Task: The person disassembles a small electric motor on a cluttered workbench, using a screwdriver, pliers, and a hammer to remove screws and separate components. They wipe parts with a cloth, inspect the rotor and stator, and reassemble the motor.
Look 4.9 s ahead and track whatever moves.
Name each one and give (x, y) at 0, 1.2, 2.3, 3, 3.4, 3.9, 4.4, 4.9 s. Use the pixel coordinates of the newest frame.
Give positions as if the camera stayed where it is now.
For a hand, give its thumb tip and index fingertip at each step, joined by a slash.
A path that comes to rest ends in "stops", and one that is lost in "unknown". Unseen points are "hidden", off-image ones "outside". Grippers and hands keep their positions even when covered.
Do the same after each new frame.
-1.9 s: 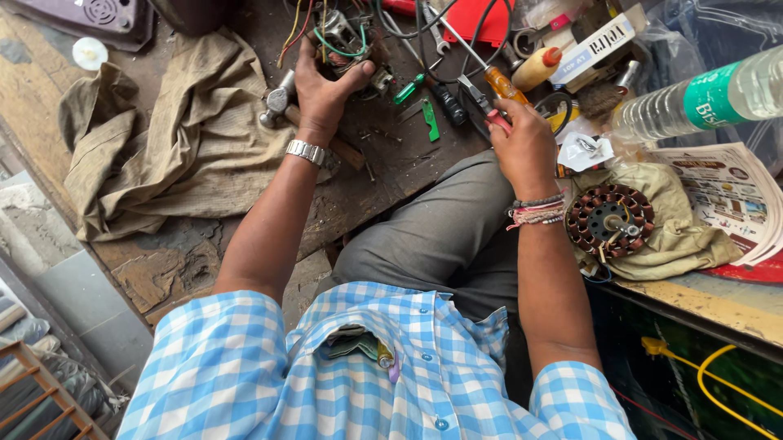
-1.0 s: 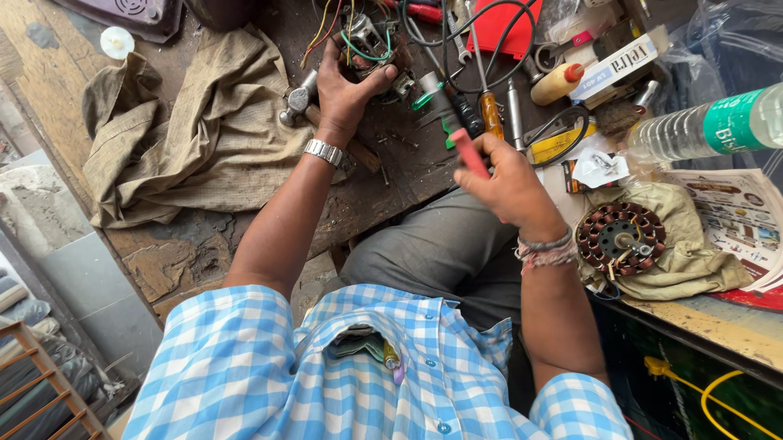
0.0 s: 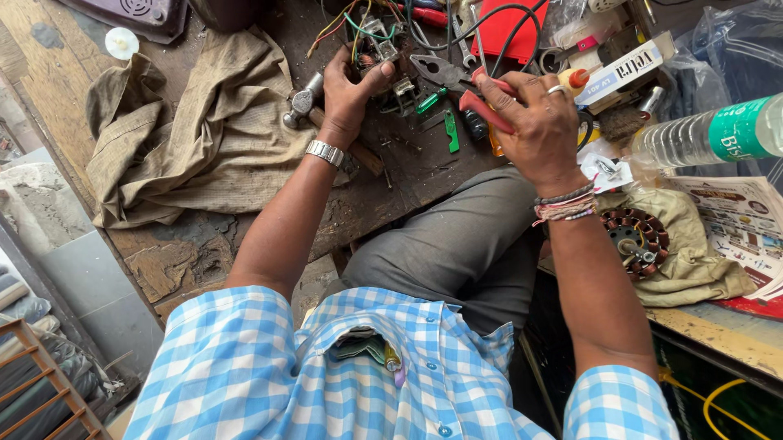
red-handled pliers: (467, 88) (501, 98) (512, 113) stops
long metal screw: hidden hidden hidden (406, 74) hidden hidden hidden (421, 82)
right hand: (491, 114)/(476, 77) (499, 142)/(524, 92) (427, 147)/(433, 141) (419, 86)/(425, 83) (416, 60)/(426, 64) (427, 72)/(433, 71) (428, 95)/(431, 77) (423, 98)/(422, 85)

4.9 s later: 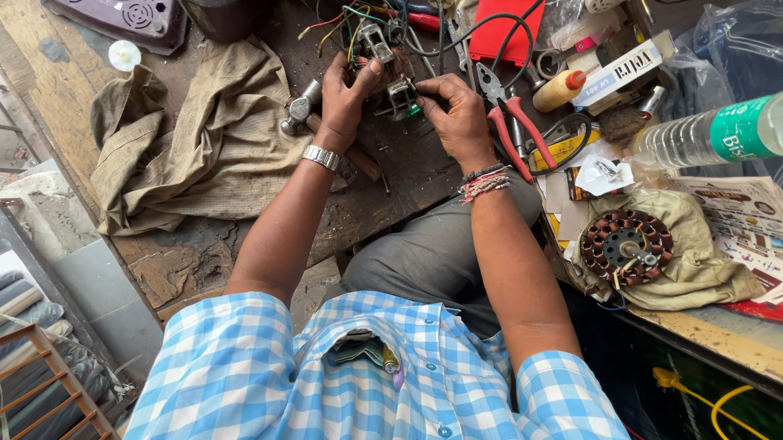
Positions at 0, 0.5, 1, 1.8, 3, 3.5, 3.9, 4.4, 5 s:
red-handled pliers: (507, 115) (507, 115) (513, 108) (508, 103) (501, 99) (494, 102) stops
long metal screw: (415, 84) (398, 134) (384, 175) stops
left hand: (377, 66)/(370, 57) (377, 65)/(372, 67) (377, 61)/(367, 59) (378, 65)/(364, 58) (382, 69)/(365, 50) (382, 67)/(364, 56) (376, 72)/(359, 48) (378, 75)/(361, 48) (376, 70)/(356, 44)
right hand: (418, 99)/(417, 86) (426, 162)/(431, 151) (461, 150)/(476, 118) (516, 143)/(525, 102) (495, 148)/(508, 99) (418, 135)/(470, 74) (359, 112)/(424, 49) (363, 106)/(407, 53) (362, 116)/(419, 62)

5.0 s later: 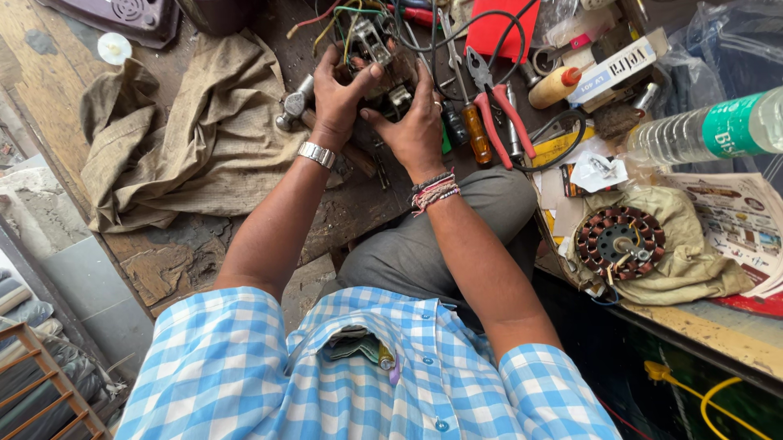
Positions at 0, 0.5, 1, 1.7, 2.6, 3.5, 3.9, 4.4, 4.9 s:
motor stator with coloured wires: (372, 49) (369, 48) (364, 44) (361, 44) (371, 43) (389, 53) stops
motor rotor with fan disc: hidden (388, 86) (397, 99) (440, 99) (454, 89) (426, 106) (404, 106) stops
metal motor end bracket: (399, 98) (401, 106) (414, 124) (458, 126) (465, 123) (436, 134) (421, 132) (417, 133) (414, 137)
left hand: (378, 69)/(357, 43) (372, 69)/(358, 53) (357, 55)/(352, 42) (360, 57)/(349, 51) (394, 84)/(351, 25) (399, 112)/(391, 78) (399, 117)/(399, 101) (400, 118)/(387, 101) (399, 120)/(392, 105)
right hand: (363, 115)/(421, 61) (374, 117)/(411, 79) (386, 129)/(426, 94) (429, 125)/(447, 110) (441, 118)/(459, 105) (442, 128)/(445, 101) (426, 129)/(425, 110) (422, 137)/(423, 112) (415, 144)/(419, 115)

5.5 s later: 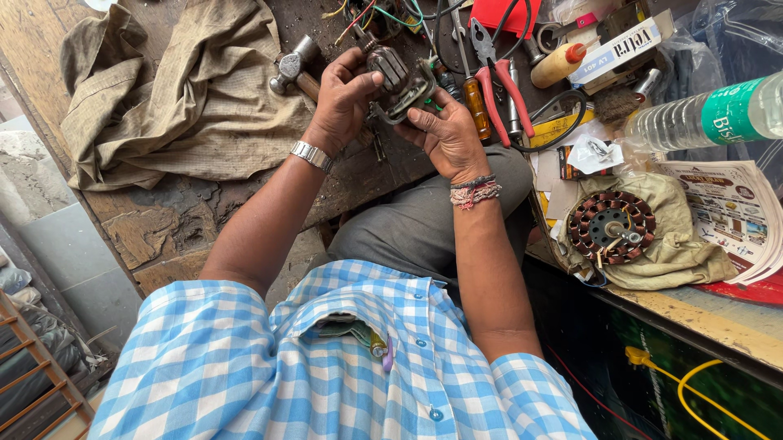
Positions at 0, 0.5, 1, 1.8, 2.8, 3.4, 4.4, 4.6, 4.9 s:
motor rotor with fan disc: (388, 68) (383, 65) (385, 68) (386, 66) (372, 53) (371, 51) (365, 49) stops
metal motor end bracket: (412, 97) (418, 90) (422, 91) (433, 91) (450, 95) (389, 113) stops
left hand: (379, 75)/(382, 52) (379, 73)/(374, 49) (378, 72)/(374, 50) (374, 66)/(372, 51) (349, 47)/(354, 39) (346, 45)/(350, 37) (339, 44)/(344, 42) (335, 43)/(340, 44) (331, 47)/(337, 49)
right hand: (414, 113)/(413, 86) (420, 104)/(423, 82) (425, 103)/(425, 86) (436, 99)/(431, 88) (440, 100)/(449, 82) (452, 113)/(450, 103) (447, 109)/(446, 95) (456, 105)/(426, 70) (423, 122)/(422, 98)

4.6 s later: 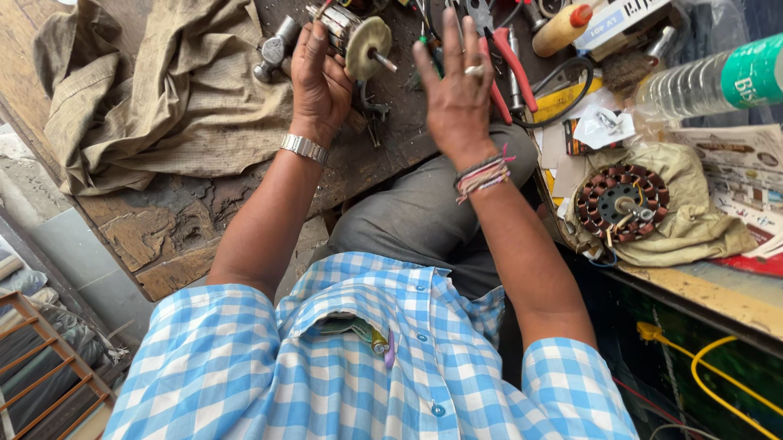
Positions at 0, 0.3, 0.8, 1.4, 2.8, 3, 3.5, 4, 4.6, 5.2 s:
motor rotor with fan disc: (345, 29) (345, 34) (347, 29) (303, 37) (281, 51) (280, 52) (283, 53) (281, 51) (284, 51) (294, 49)
metal motor end bracket: (373, 108) (373, 108) (373, 108) (373, 108) (373, 68) (370, 69) (378, 69) stops
left hand: (317, 26)/(323, 27) (313, 32)/(320, 33) (315, 27)/(321, 20) (272, 33)/(275, 22) (242, 46)/(264, 26) (241, 45)/(267, 26) (247, 47)/(265, 28) (242, 43)/(263, 28) (247, 44)/(267, 35) (259, 42)/(273, 33)
right hand: (451, 85)/(417, 49) (418, 104)/(416, 79) (428, 80)/(410, 38) (433, 98)/(413, 68) (407, 106)/(376, 96) (395, 109)/(367, 109) (404, 121)/(368, 120) (398, 117)/(361, 115) (415, 106)/(371, 94) (404, 98)/(391, 101)

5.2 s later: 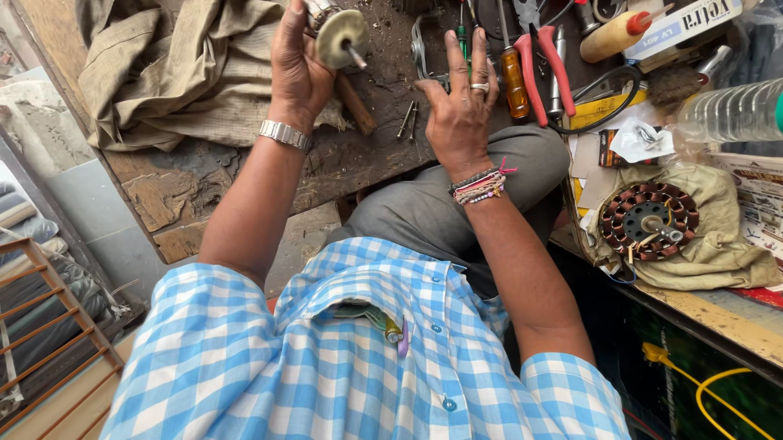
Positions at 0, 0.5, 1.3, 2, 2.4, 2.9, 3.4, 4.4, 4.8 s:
motor rotor with fan disc: (329, 23) (367, 24) (407, 39) (386, 30) (345, 27) (335, 23) (338, 30) (342, 28) (355, 40)
left hand: (294, 12)/(309, 5) (360, 9)/(350, 11) (428, 39)/(388, 33) (401, 23)/(368, 28) (347, 19)/(319, 26) (319, 6)/(310, 16) (320, 24)/(316, 12) (332, 23)/(317, 12) (354, 22)/(323, 5)
right hand: (435, 87)/(421, 89) (448, 77)/(454, 57) (438, 52)/(439, 69) (503, 49)/(450, 48) (440, 61)/(450, 58) (450, 49)/(457, 41) (447, 68)/(449, 37) (432, 68)/(437, 59) (449, 68)/(493, 19)

